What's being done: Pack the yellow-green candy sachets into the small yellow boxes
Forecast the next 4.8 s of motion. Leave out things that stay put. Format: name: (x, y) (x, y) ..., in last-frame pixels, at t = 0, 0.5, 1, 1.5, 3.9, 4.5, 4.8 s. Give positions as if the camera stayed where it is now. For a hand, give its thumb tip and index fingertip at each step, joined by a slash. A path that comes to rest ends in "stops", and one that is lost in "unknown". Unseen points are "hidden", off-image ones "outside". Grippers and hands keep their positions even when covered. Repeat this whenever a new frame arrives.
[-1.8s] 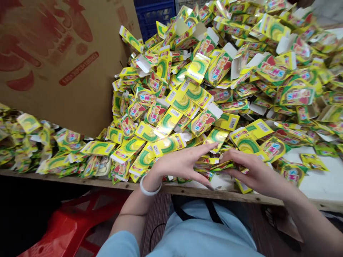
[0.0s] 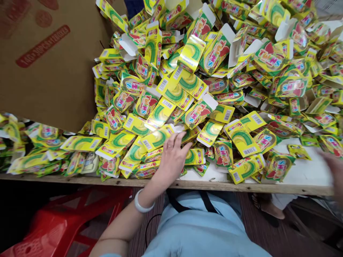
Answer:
small yellow candy box: (198, 112) (210, 124) (211, 110) (214, 133) (214, 133) hidden hidden
bunch of yellow-green sachets: hidden hidden (225, 145) (209, 152) hidden hidden hidden
left hand: (186, 151)/(194, 145) (192, 138)/(197, 133) (202, 128)/(203, 132) (207, 149)/(201, 156) (190, 163)/(193, 158) (159, 180)/(158, 170) (146, 198)/(143, 186)

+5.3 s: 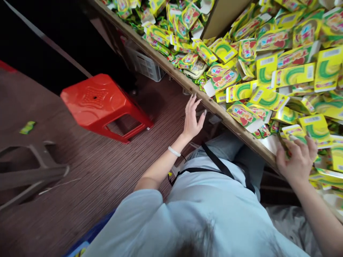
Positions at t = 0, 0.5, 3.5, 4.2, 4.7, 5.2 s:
bunch of yellow-green sachets: hidden hidden hidden (323, 128) (324, 131) outside
left hand: (205, 115)/(201, 101) (221, 114)/(211, 93) (262, 151)/(262, 149) (321, 124)/(305, 117) (333, 123)/(316, 124) unknown
right hand: (276, 148)/(279, 142) (277, 148)/(280, 142) (278, 116)/(272, 117) outside/(328, 138) (325, 133)/(322, 131) outside

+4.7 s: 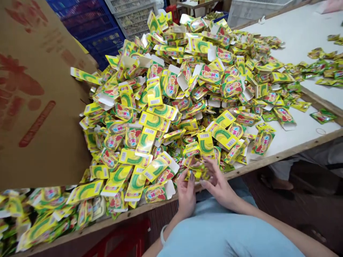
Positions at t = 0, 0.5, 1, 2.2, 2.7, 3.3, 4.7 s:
bunch of yellow-green sachets: (199, 172) (237, 152) (224, 175) (210, 193) hidden hidden hidden
small yellow candy box: hidden hidden hidden (203, 197) (222, 213) hidden hidden
right hand: (199, 178)/(201, 164) (232, 155)/(232, 153) (226, 180)/(219, 176) (217, 194)/(211, 196) (240, 229)/(230, 226) (292, 124)/(303, 111) (209, 174)/(203, 175)

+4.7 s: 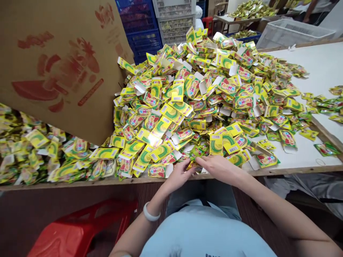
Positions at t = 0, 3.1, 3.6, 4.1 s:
bunch of yellow-green sachets: (194, 162) hidden (317, 167) (204, 159)
small yellow candy box: hidden hidden (191, 156) (197, 167)

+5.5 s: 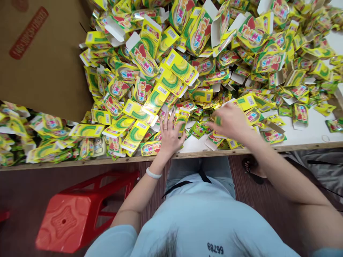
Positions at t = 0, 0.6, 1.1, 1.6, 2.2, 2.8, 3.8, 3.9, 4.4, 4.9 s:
bunch of yellow-green sachets: (199, 129) (203, 126) (211, 123) (223, 139) (263, 134) (229, 145) hidden hidden hidden hidden
small yellow candy box: hidden hidden hidden hidden (205, 113) (213, 151) outside outside hidden hidden
left hand: (184, 131)/(184, 123) (195, 131)/(194, 123) (195, 119)/(193, 126) (211, 134)/(210, 138) (210, 124)/(213, 114) (225, 163)/(223, 144) (208, 111)/(213, 100) (203, 106)/(208, 102) (196, 103)/(194, 104) (193, 109)/(194, 112)
right hand: (209, 124)/(214, 122) (203, 132)/(200, 130) (215, 127)/(213, 129) (217, 141)/(216, 133) (255, 134)/(254, 135) (227, 155)/(217, 154) outside (312, 71)/(311, 70) (218, 108)/(219, 108) (212, 106)/(210, 111)

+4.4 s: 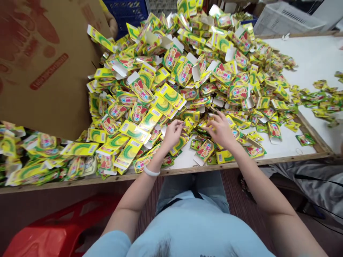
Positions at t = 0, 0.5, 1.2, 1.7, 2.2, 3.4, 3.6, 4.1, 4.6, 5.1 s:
bunch of yellow-green sachets: hidden (189, 131) (207, 152) (205, 145) (226, 122) hidden hidden hidden hidden hidden
small yellow candy box: hidden hidden hidden hidden (185, 151) (238, 145) (252, 141) (294, 128) stops
bunch of yellow-green sachets: hidden hidden hidden hidden hidden hidden hidden (179, 146) (184, 144) (189, 151)
left hand: (186, 123)/(184, 124) (182, 129)/(184, 131) (180, 145)/(178, 134) unknown
right hand: (205, 127)/(206, 127) (197, 126)/(197, 130) (203, 151)/(204, 154) (204, 143)/(205, 144) (218, 126)/(219, 127) (251, 147)/(248, 148) (262, 119)/(267, 112) (194, 141)/(195, 138) (188, 142)/(195, 129) (192, 147)/(195, 151)

